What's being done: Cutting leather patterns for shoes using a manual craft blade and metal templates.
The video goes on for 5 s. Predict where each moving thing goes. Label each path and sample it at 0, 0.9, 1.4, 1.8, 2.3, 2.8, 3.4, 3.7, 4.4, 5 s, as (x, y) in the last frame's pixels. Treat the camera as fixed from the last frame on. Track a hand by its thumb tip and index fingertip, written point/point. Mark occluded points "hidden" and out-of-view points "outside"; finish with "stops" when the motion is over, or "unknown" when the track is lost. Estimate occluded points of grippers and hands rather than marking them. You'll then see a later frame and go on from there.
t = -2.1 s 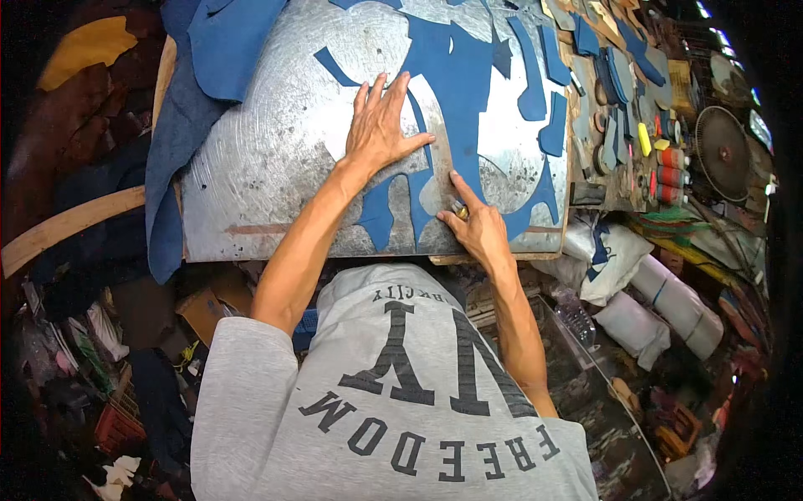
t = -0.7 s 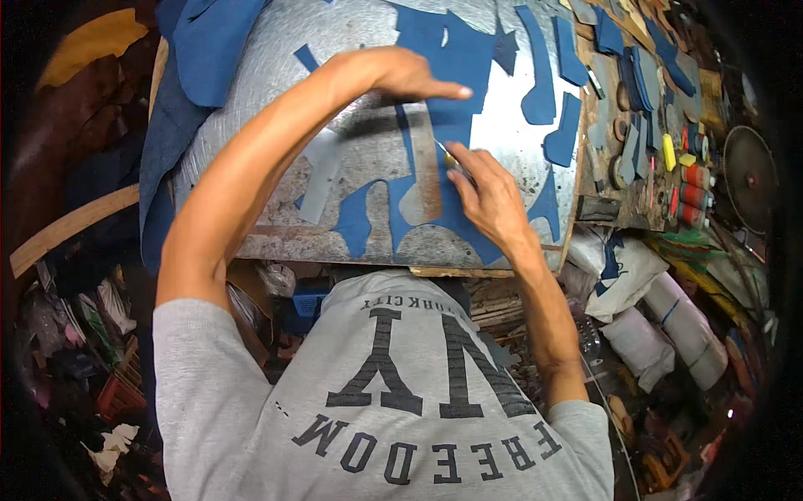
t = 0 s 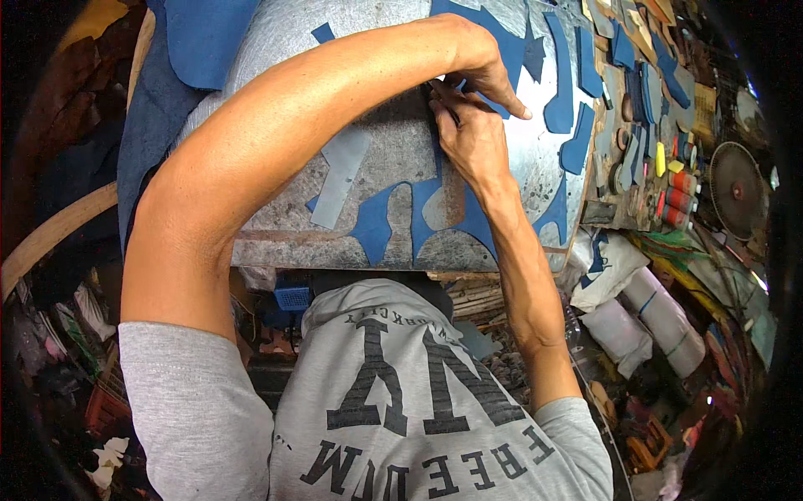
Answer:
craft knife with brass collar: (447, 103) (444, 106) (445, 115) (455, 147) (454, 201) (454, 219) (437, 213) (432, 212) (421, 225) (420, 234)
long curved metal template: (453, 182) (452, 182) (454, 176) (453, 139) (453, 148) (455, 158) (453, 157) (453, 165) stops
left hand: (526, 126)/(467, 91) (529, 125)/(469, 94) (528, 117)/(477, 85) (427, 122)/(433, 110) (427, 172)/(450, 130) (428, 174)/(452, 128) (438, 171)/(452, 128) stops
right hand: (440, 107)/(437, 91) (441, 108)/(437, 94) (449, 118)/(449, 105) (453, 146)/(456, 131) (452, 201)/(458, 187) (452, 218)/(457, 205) (435, 218)/(446, 206) (429, 215)/(441, 205) (417, 227)/(432, 217) (417, 239)/(431, 225)

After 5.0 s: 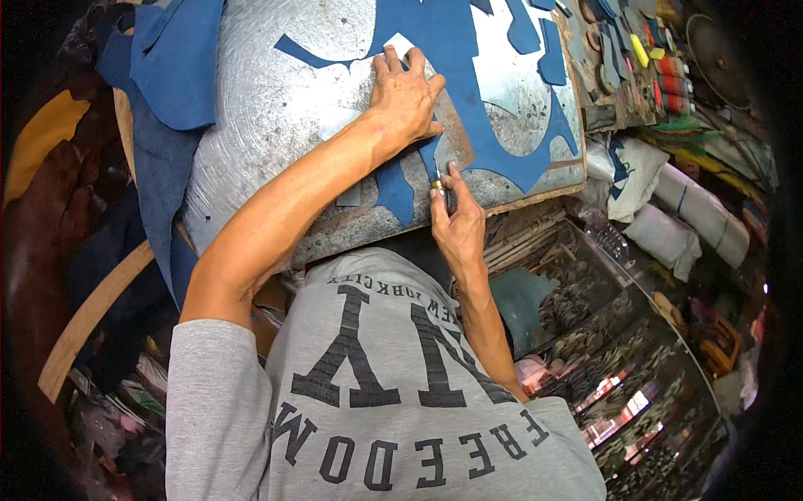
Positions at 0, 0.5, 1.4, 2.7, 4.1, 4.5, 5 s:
craft knife with brass collar: (439, 187) (455, 188) (468, 185) (476, 160) (417, 46) (416, 48) (456, 107)
long curved metal template: (448, 113) (445, 108) (444, 106) hidden (439, 102) stops
left hand: (432, 122)/(430, 80) (433, 120)/(430, 79) (435, 148)/(424, 87) unknown
right hand: (438, 192)/(446, 175) (455, 193)/(454, 165) (475, 190)/(466, 172) (496, 156)/(476, 153) (425, 51)/(417, 36) (421, 49)/(414, 36) (463, 113)/(460, 99)

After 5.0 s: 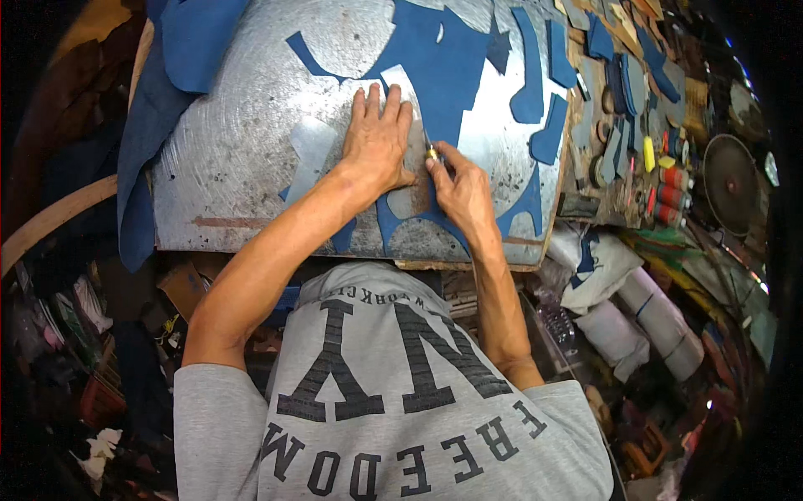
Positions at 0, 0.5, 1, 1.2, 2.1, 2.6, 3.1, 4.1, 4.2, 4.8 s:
craft knife with brass collar: (433, 154) (437, 237) (426, 70) (407, 64) (408, 70) (430, 59) (458, 157) (440, 222) (439, 223) (468, 204)
left hand: (407, 176)/(406, 101) (407, 171)/(404, 98) (414, 155)/(402, 96) (416, 158)/(404, 97) (415, 160)/(403, 100) (415, 161)/(403, 100) (417, 214)/(405, 162) (406, 174)/(386, 123) (409, 176)/(389, 123) (409, 179)/(408, 139)
right hand: (436, 163)/(441, 148) (440, 245)/(444, 230) (433, 75)/(426, 62) (414, 63)/(405, 56) (416, 69)/(407, 62) (434, 60)/(427, 57) (454, 163)/(451, 148) (440, 202)/(432, 186) (441, 199)/(433, 185) (452, 201)/(454, 198)

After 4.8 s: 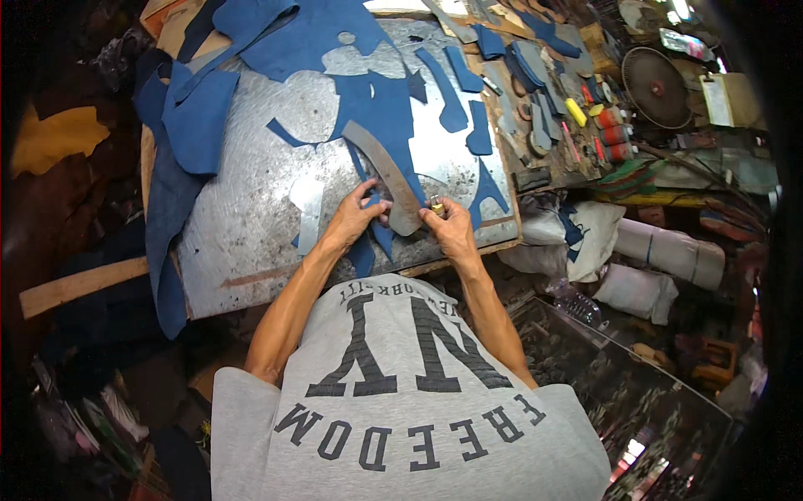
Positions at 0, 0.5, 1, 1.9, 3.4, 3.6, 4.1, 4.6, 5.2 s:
craft knife with brass collar: (438, 208) (494, 107) (452, 116) (423, 177) (416, 188) (405, 201) (384, 204) (449, 169) (491, 152)
long curved metal template: (390, 174) (439, 66) (439, 81) (360, 132) (342, 223) (331, 232) (315, 228) (361, 187) (429, 119)
stack of long curved blue leather pieces: (445, 88) (445, 88) (445, 88) (374, 136) (363, 192) (350, 215) (329, 218) (372, 181) (428, 114)
left hand: (386, 206)/(376, 179) (380, 204)/(367, 182) (373, 208)/(353, 180) (384, 115)/(403, 130) (362, 209)/(365, 194) (360, 206)/(366, 192) (347, 191)/(368, 173) (366, 201)/(349, 199) (382, 110)/(377, 106)
right hand: (424, 210)/(426, 209) (480, 108)/(482, 110) (442, 121)/(461, 116) (424, 167)/(422, 140) (384, 185)/(352, 135) (379, 201)/(341, 153) (359, 200)/(329, 156) (419, 174)/(406, 151) (474, 142)/(476, 136)

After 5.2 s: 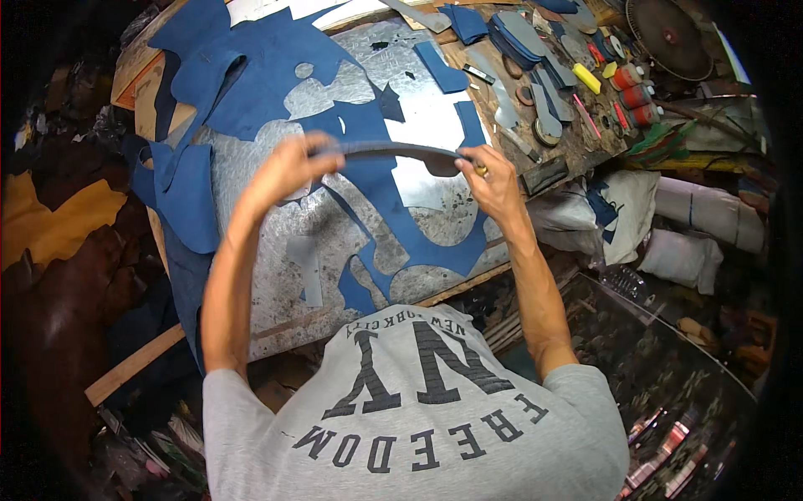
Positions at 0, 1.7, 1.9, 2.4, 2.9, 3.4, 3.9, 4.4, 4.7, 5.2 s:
craft knife with brass collar: (481, 169) (517, 177) (522, 178) (445, 258) (428, 271) (443, 124) (454, 114) (465, 104) (485, 109) (471, 239)
long curved metal template: (399, 153) (422, 89) (422, 89) (422, 89) (422, 89) (415, 83) (418, 75) (426, 79) (415, 93) (376, 226)
blue leather sheet with cutouts: (374, 173) (374, 173) (374, 173) (371, 171) (363, 172) (370, 169) (363, 164) (359, 168) (345, 176) (345, 176)
stack of long curved blue leather pieces: (397, 147) (412, 94) stops
short metal template: (307, 267) (248, 277) (255, 283) stops
tan card with writing: hidden (475, 172) (490, 146) (471, 143) stops
left hand: (343, 160)/(342, 152) (310, 268)/(299, 251) (365, 261)/(348, 248) (367, 254)/(355, 252) (341, 265)/(333, 261) (326, 180)/(313, 176) (311, 174)/(306, 167) (332, 191)/(315, 168) (340, 195)/(317, 165) (397, 239)/(406, 237)
right hand: (459, 162)/(460, 153) (501, 174)/(500, 177) (513, 157)/(510, 158) (438, 251)/(443, 231) (430, 275)/(425, 255) (423, 130)/(456, 115) (432, 123)/(459, 115) (438, 112)/(460, 105) (447, 121)/(469, 105) (428, 246)/(438, 209)

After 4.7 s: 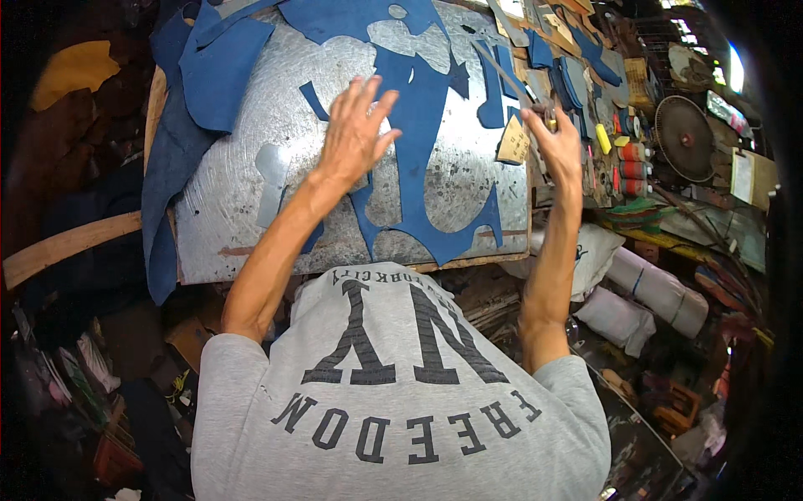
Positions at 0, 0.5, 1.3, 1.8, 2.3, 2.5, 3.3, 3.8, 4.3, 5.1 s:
craft knife with brass collar: (551, 121) (519, 213) (512, 254) (508, 259) (510, 256) (509, 257) (511, 260) (509, 261) (511, 261) (440, 218)
long curved metal template: (509, 81) (446, 167) (529, 208) (537, 220) (536, 219) (533, 220) (531, 216) (530, 216) (531, 216) (392, 204)
blue leather sheet with cutouts: (418, 119) (418, 119) (411, 131) (419, 122) (562, 3) (482, 32) (390, 171) (381, 162) (387, 166) (387, 166)
left hand: (393, 131)/(390, 93) (445, 190)/(447, 194) (419, 97)/(443, 98) (420, 92)/(419, 90) outside outside (375, 104)/(367, 72) (334, 59)/(330, 64) (312, 75)/(299, 68) (372, 194)/(383, 167)
right hand: (522, 115)/(535, 113) (482, 204)/(493, 178) (511, 234)/(512, 231) (516, 238)/(514, 235) (517, 238)/(515, 233) (517, 239)/(515, 235) (518, 239)/(518, 237) (519, 239)/(516, 236) (518, 239)/(518, 237) (427, 218)/(421, 207)

